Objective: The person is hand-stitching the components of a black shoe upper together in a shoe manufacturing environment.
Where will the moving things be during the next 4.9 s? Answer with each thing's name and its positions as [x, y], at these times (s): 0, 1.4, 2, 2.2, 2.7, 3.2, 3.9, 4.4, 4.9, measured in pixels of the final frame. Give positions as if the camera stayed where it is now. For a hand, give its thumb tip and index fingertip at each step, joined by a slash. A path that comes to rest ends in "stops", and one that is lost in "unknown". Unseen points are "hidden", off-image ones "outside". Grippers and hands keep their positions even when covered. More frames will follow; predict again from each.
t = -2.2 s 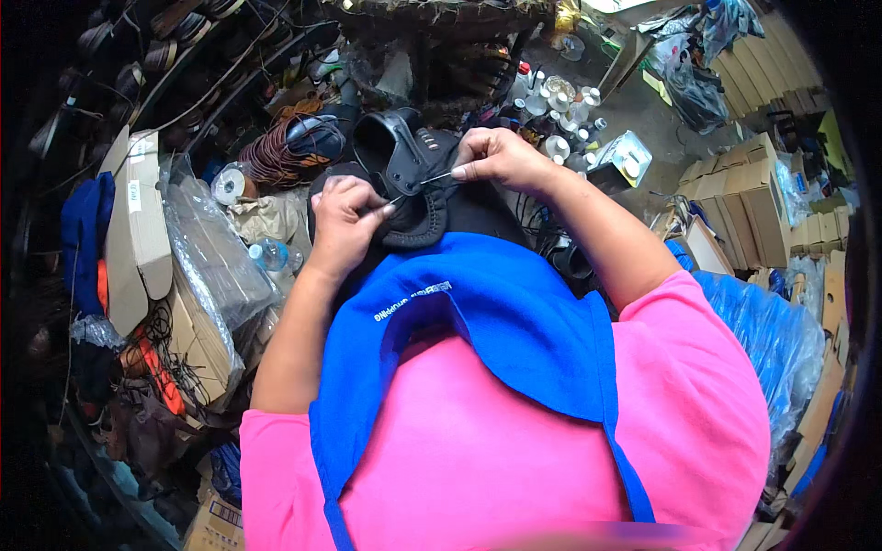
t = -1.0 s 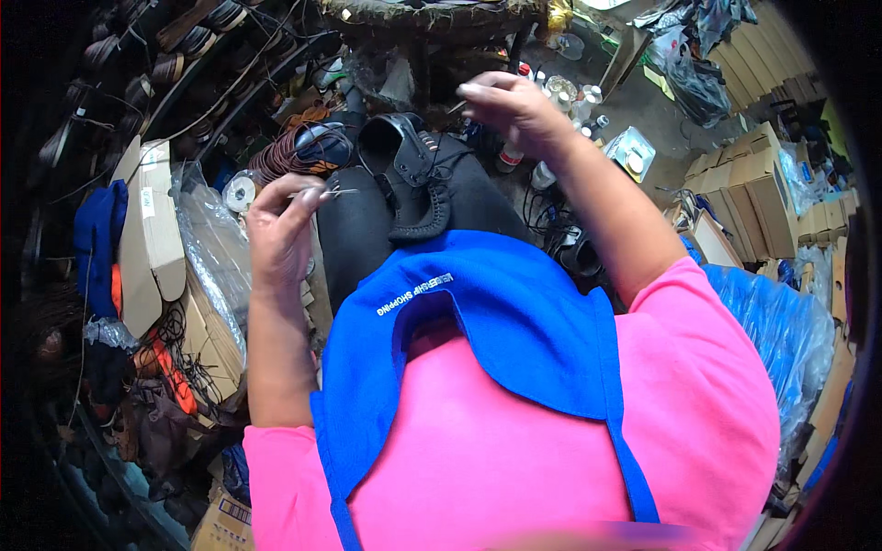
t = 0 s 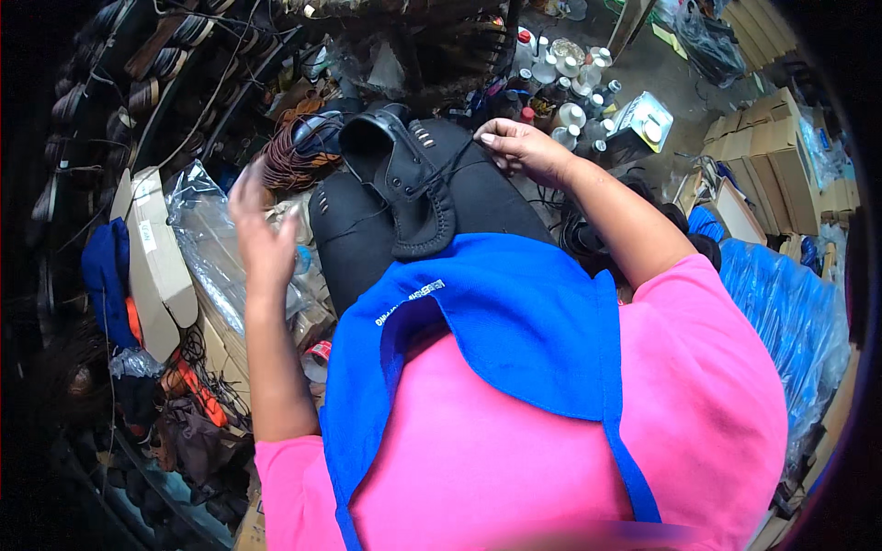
black shoe upper: [405, 179] [299, 207] [329, 247] [326, 243] [321, 250] [324, 249] [312, 227] [286, 203] [285, 198]
needle with black thread: [478, 136] [356, 151] [298, 126] [285, 192] [311, 229] [308, 226] hidden hidden hidden
left hand: [289, 211]/[269, 172] [252, 222]/[237, 188] [287, 243]/[288, 244] [289, 240]/[288, 248] [286, 241]/[288, 243] [291, 240]/[288, 248] [281, 236]/[273, 231] [277, 254]/[253, 228] [272, 241]/[254, 222]
right hand: [481, 136]/[473, 141] [371, 160]/[378, 165] [300, 89]/[304, 92] [304, 191]/[291, 184] [327, 228]/[320, 222] [325, 226]/[323, 221] [317, 211]/[312, 204] [308, 188]/[286, 187] [300, 191]/[291, 181]

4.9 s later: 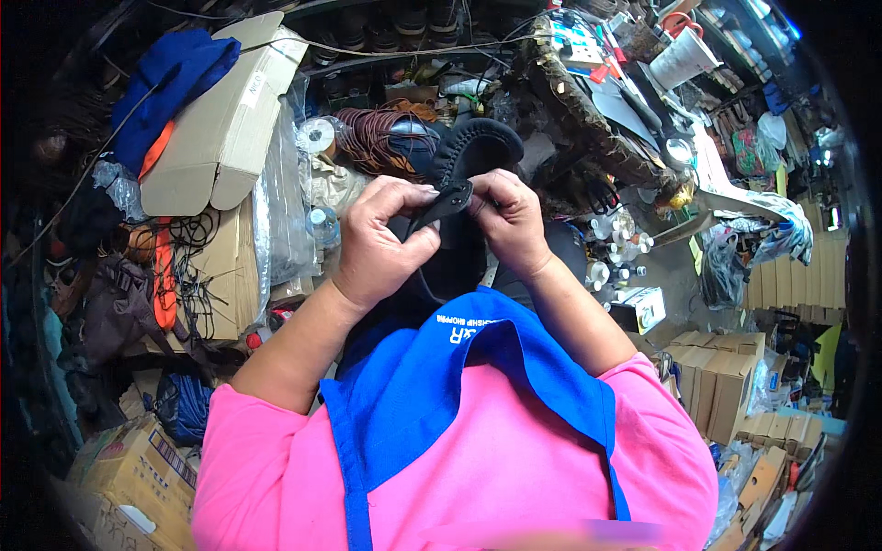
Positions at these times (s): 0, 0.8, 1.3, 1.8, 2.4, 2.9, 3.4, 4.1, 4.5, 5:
black shoe upper: [458, 201] [456, 197] [463, 196] [451, 191] [406, 220] [394, 229] [389, 231] [367, 224] [378, 221] [387, 247]
needle with black thread: hidden hidden hidden hidden [430, 204] [424, 225] [426, 227] [536, 165] [505, 231] hidden
left hand: [425, 223]/[427, 196] [423, 228]/[423, 196] [433, 231]/[432, 201] [419, 226]/[424, 203] [391, 212]/[419, 199] [410, 222]/[400, 175] [401, 222]/[396, 222] [375, 223]/[374, 221] [387, 218]/[373, 210] [385, 203]/[384, 222]
right hand: [460, 203]/[462, 191] [464, 207]/[460, 188] [459, 203]/[466, 194] [455, 201]/[458, 192] [441, 215]/[439, 205] [450, 237]/[441, 225] [459, 243]/[454, 238] [542, 147]/[532, 163] [519, 246]/[513, 229] [423, 236]/[425, 215]

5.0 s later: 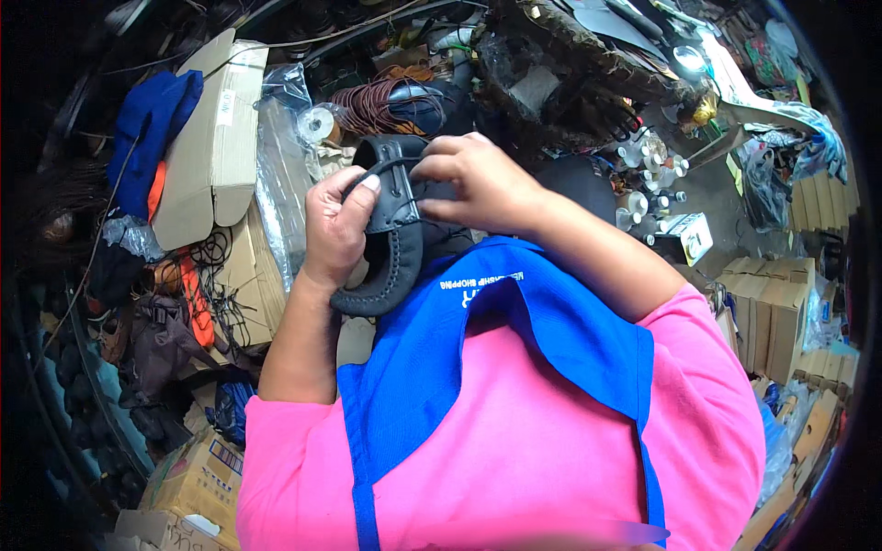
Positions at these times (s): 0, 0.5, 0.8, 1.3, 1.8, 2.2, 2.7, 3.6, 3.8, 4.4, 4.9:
black shoe upper: [389, 220] [363, 173] [351, 136] [362, 191] [399, 190] [394, 200] [394, 198] [396, 197] [396, 198] [401, 202] [404, 206]
needle with black thread: hidden hidden hidden hidden [513, 80] [426, 184] [424, 183] [420, 186] [429, 189] [450, 188] [449, 196]
left hand: [374, 177]/[380, 196] [351, 129]/[345, 148] [344, 130]/[348, 125] [370, 187]/[363, 171] [401, 192]/[388, 177] [393, 202]/[383, 194] [392, 201]/[382, 193] [392, 208]/[392, 191] [389, 203]/[400, 182] [413, 191]/[430, 177] [410, 202]/[429, 186]
right hand: [425, 201]/[424, 178] [404, 178]/[401, 190] [470, 259]/[451, 242] [461, 104]/[453, 98] [521, 98]/[514, 85] [445, 182]/[435, 176] [446, 183]/[434, 175] [442, 189]/[432, 183] [442, 194]/[427, 182] [452, 191]/[447, 191] [445, 201]/[447, 198]

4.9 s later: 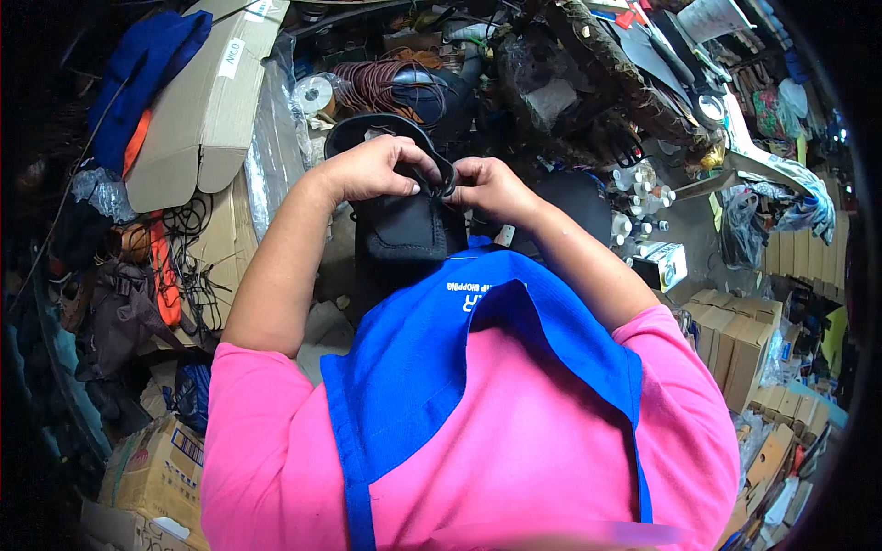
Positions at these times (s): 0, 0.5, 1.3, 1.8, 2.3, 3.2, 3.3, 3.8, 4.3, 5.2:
needle with black thread: [451, 194] [453, 184] [452, 185] [451, 188] [446, 187] [429, 200] [427, 200] [438, 196] [448, 192] [456, 192]
left hand: [413, 196]/[435, 182] [419, 188]/[435, 176] [418, 189]/[433, 177] [417, 186]/[427, 172] [416, 187]/[426, 173] [397, 206]/[389, 200] [397, 206]/[389, 200] [400, 200]/[403, 193] [412, 195]/[422, 177] [416, 194]/[429, 177]
right hand: [446, 199]/[448, 196] [456, 190]/[445, 185] [450, 187]/[440, 186] [456, 193]/[442, 188] [452, 190]/[442, 187] [449, 209]/[436, 178] [449, 211]/[437, 180] [451, 207]/[438, 177] [452, 196]/[448, 191] [457, 192]/[443, 191]

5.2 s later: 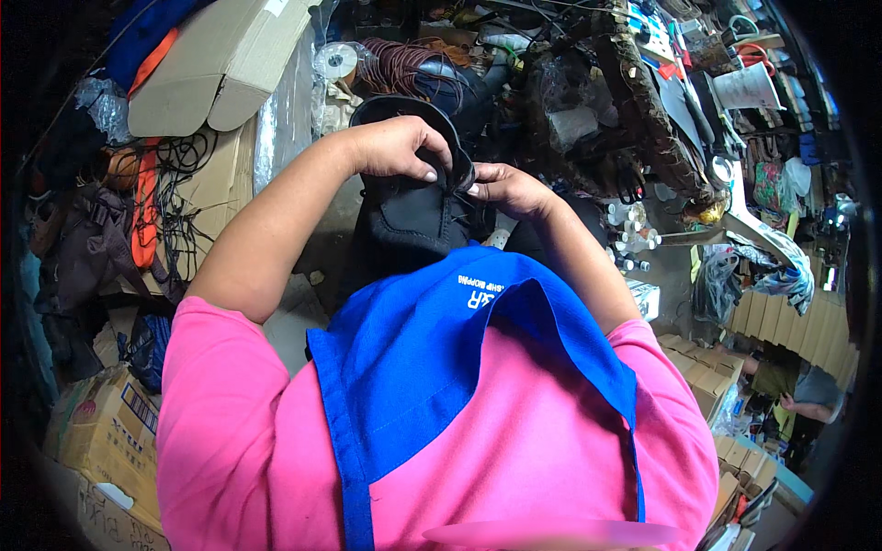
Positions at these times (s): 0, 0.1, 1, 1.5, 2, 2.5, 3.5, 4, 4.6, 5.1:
black shoe upper: [412, 185] [412, 185] [413, 181] [420, 174] [404, 167] [403, 166] [419, 178] stops
needle with black thread: [464, 190] [464, 190] [454, 188] [423, 187] [388, 186] [396, 148] [430, 176] [425, 174] [448, 159] [466, 148]
left hand: [427, 183]/[444, 169] [427, 182]/[444, 169] [431, 177]/[438, 167] [409, 178]/[415, 167] [364, 188]/[367, 181] [374, 124]/[377, 126] [405, 177]/[417, 168] [405, 175]/[416, 167] [438, 175]/[424, 151] [428, 162]/[420, 156]
right hand: [466, 191]/[452, 186] [465, 191]/[451, 186] [458, 189]/[461, 191] [428, 204]/[442, 135] [418, 197]/[419, 144] [418, 199]/[417, 137] [447, 196]/[448, 148] [446, 196]/[448, 147] [441, 177]/[439, 171] [487, 134]/[486, 134]

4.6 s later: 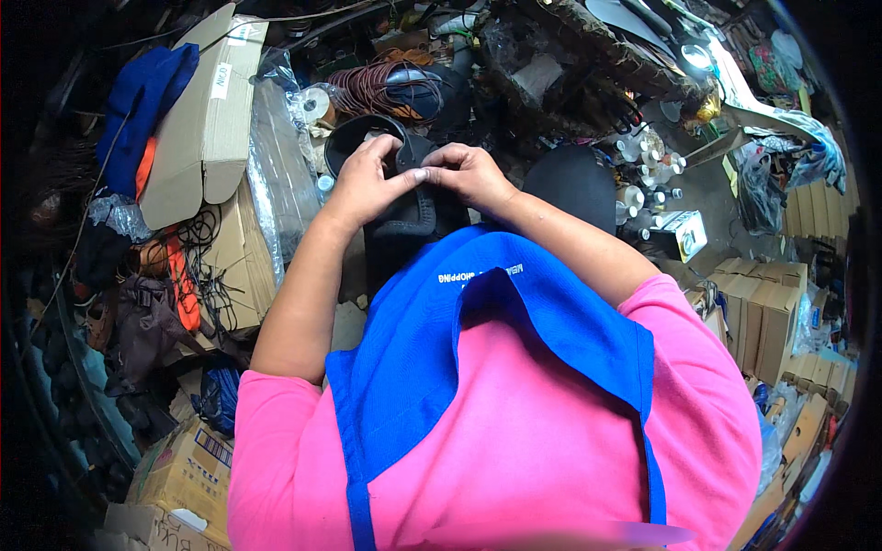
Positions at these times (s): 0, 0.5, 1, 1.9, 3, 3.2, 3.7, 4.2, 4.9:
needle with black thread: [423, 155] [437, 138] [463, 129] [415, 174] [446, 170] [446, 168] [446, 170] [440, 167] [393, 162]
left hand: [418, 173]/[401, 156] [407, 165]/[402, 161] [394, 181]/[394, 175] [392, 184]/[395, 175] [418, 172]/[429, 154] [418, 172]/[430, 155] [419, 171]/[428, 155] [413, 171]/[420, 158] [391, 186]/[389, 182]
right hand: [423, 173]/[421, 168] [451, 118]/[451, 118] [472, 135]/[464, 129] [426, 175]/[423, 164] [450, 172]/[443, 170] [449, 171]/[443, 170] [453, 172]/[451, 170] [444, 171]/[450, 172] [415, 198]/[393, 147]

